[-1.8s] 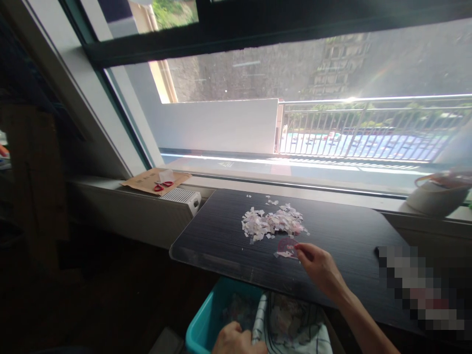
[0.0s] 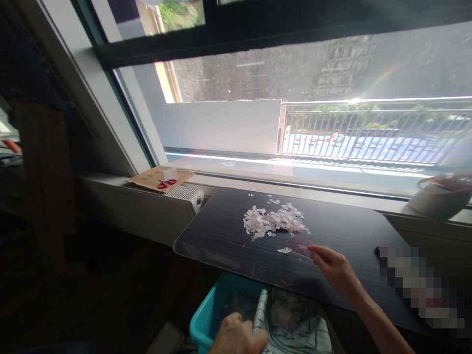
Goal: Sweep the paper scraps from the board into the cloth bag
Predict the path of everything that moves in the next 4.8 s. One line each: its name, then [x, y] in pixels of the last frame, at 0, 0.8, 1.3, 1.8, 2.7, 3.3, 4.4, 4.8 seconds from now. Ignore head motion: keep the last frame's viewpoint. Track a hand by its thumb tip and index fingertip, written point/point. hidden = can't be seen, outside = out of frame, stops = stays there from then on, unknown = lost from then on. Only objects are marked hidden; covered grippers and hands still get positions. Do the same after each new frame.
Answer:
pink transparent protractor: [299, 248] [291, 273] [284, 232] [277, 242] [278, 271] [269, 229] [284, 240] [288, 247]
teal plastic bin: [225, 311] [213, 312] [209, 306] [210, 306] stops
striped cloth bag: [292, 321] [281, 325] [276, 314] [276, 314] [277, 318] [276, 313] [278, 317] [279, 320]
left hand: outside/[253, 349] outside/[245, 348] outside/[238, 344] [250, 351]/[236, 343] [244, 349]/[242, 344] [251, 353]/[241, 340] [244, 351]/[242, 344] outside/[243, 347]
right hand: [311, 252]/[305, 251] [301, 274]/[296, 275] [293, 237]/[288, 236] [287, 239]/[282, 240] [290, 267]/[284, 272] [278, 234]/[274, 234] [292, 241]/[287, 243] [297, 246]/[292, 247]

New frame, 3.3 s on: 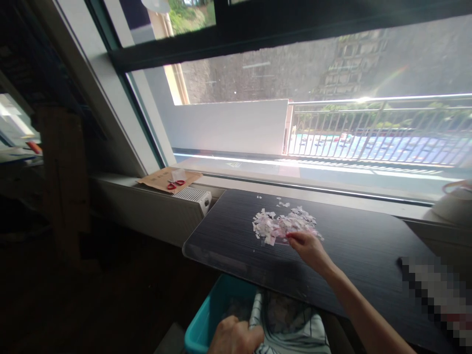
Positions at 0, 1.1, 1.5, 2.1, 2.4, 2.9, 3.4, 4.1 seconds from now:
pink transparent protractor: [280, 234] [297, 246] [301, 253] [291, 259] [286, 259] [278, 272] [287, 235] [313, 261]
teal plastic bin: [221, 313] [222, 315] [223, 316] [245, 319] [250, 321] [247, 321] [234, 319] [237, 318]
striped cloth bag: [289, 324] [292, 329] [294, 333] [318, 339] [323, 341] [321, 340] [305, 331] [310, 337]
left hand: outside/[253, 351] outside outside outside outside outside outside outside
right hand: [291, 239]/[286, 239] [306, 248]/[300, 249] [312, 253]/[306, 254] [302, 261]/[296, 261] [298, 262]/[291, 263] [290, 269]/[284, 272] [294, 240]/[289, 242] [324, 261]/[317, 261]

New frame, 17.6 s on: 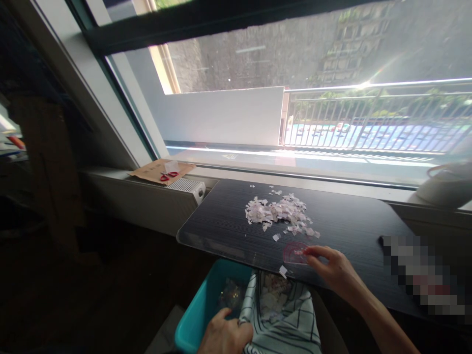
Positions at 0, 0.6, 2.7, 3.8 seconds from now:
pink transparent protractor: [296, 254] [293, 241] [284, 242] [314, 257]
left hand: [244, 347]/[246, 348] [254, 348]/[251, 350] unknown
right hand: [308, 256]/[301, 256] [304, 247]/[299, 244] [297, 249]/[291, 246] [328, 264]/[322, 259]

